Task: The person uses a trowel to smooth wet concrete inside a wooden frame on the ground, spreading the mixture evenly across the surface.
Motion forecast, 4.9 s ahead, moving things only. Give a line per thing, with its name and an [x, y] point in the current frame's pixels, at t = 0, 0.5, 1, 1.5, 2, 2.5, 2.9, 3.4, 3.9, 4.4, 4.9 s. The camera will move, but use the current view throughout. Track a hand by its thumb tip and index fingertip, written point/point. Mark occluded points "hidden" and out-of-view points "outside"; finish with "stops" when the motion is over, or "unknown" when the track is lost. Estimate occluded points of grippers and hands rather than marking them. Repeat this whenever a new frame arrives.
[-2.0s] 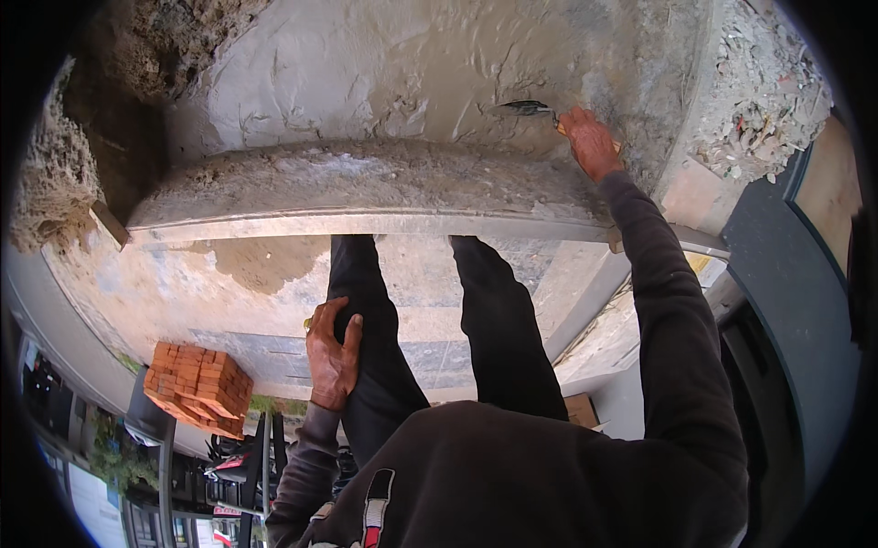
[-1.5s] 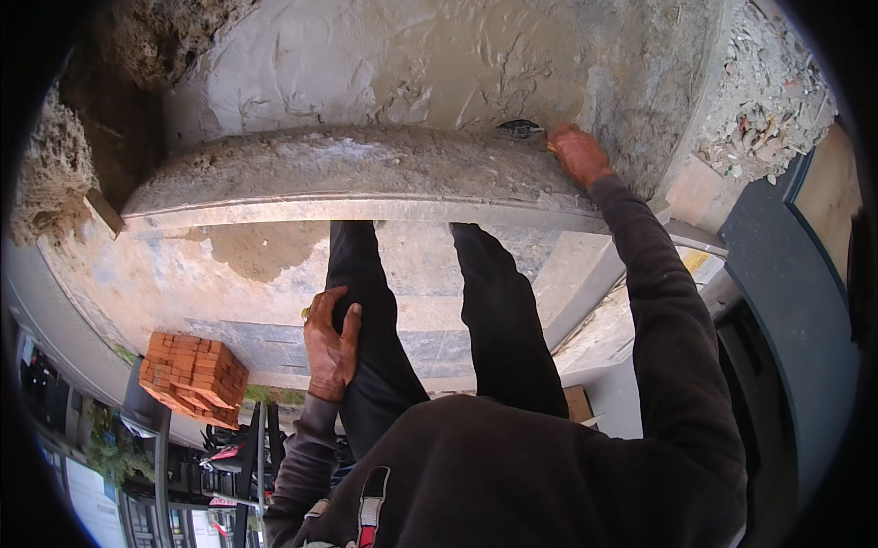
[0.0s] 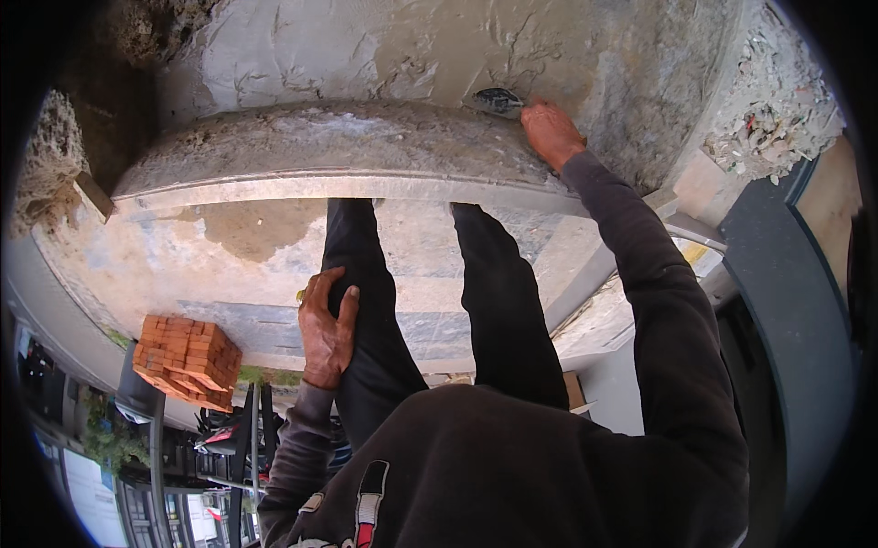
metal trowel with orange wooden handle: [513, 103] [510, 105] [515, 106] [546, 100] [509, 84] [543, 75] [507, 78] [514, 57] [538, 39] [580, 43] [535, 91]
right hand: [531, 122]/[530, 124] [530, 122]/[527, 124] [537, 116]/[537, 117] [573, 111]/[568, 107] [540, 89]/[527, 77] [560, 91]/[558, 87] [532, 90]/[532, 88] [531, 74]/[530, 75] [541, 60]/[545, 57] [565, 55]/[561, 60] [549, 101]/[553, 103]

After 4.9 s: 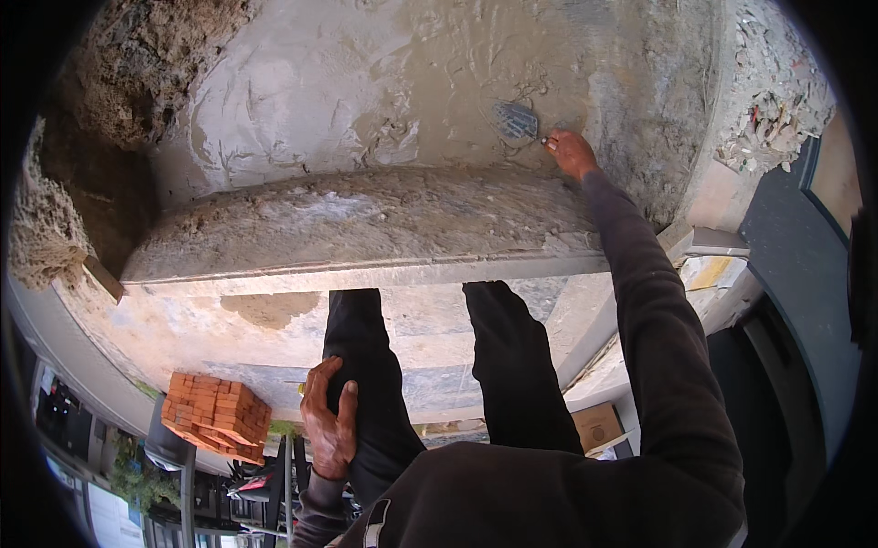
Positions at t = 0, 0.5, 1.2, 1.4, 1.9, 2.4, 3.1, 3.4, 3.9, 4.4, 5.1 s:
metal trowel with orange wooden handle: [530, 130] [539, 89] [577, 138] [577, 130] [567, 149] [561, 143] [526, 169] [525, 159] [523, 149] [582, 166] [552, 165]
left hand: [349, 386]/[338, 364] [351, 385]/[340, 364] [354, 379]/[343, 360] [353, 378]/[342, 359] [352, 378]/[340, 359] [354, 369]/[340, 352] [362, 366]/[349, 350] [358, 366]/[346, 350] [352, 364]/[341, 349] [323, 395]/[314, 381] [353, 474]/[350, 465]
right hand: [545, 138]/[551, 139] [556, 107]/[559, 109] [591, 149]/[593, 148] [589, 144]/[588, 141] [580, 157]/[583, 156] [583, 159]/[584, 154] [559, 177]/[553, 167] [556, 183]/[550, 173] [555, 177]/[550, 164] [611, 204]/[601, 178] [587, 213]/[580, 197]

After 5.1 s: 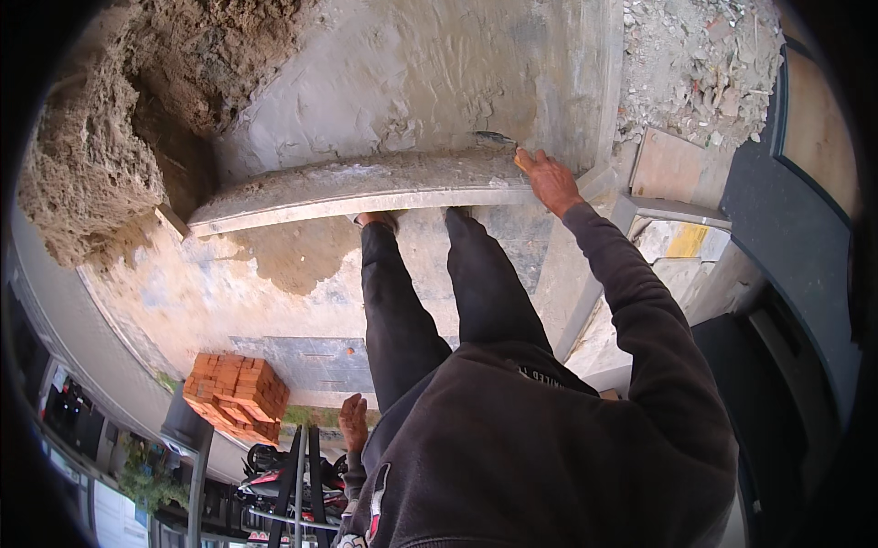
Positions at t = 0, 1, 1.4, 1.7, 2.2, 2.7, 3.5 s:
metal trowel with orange wooden handle: [508, 141] [532, 145] [547, 121] [574, 127] [560, 114] [543, 128] [592, 239]
left hand: [361, 400]/[360, 396] [370, 401]/[369, 395] [359, 397]/[359, 391] [358, 393]/[357, 386] [363, 396]/[363, 390] [369, 382]/[368, 375] [344, 355]/[344, 348]
right hand: [537, 171]/[532, 162] [538, 165]/[537, 164] [558, 143]/[555, 133] [583, 144]/[581, 136] [576, 138]/[574, 129] [559, 166]/[562, 151] [577, 270]/[581, 270]

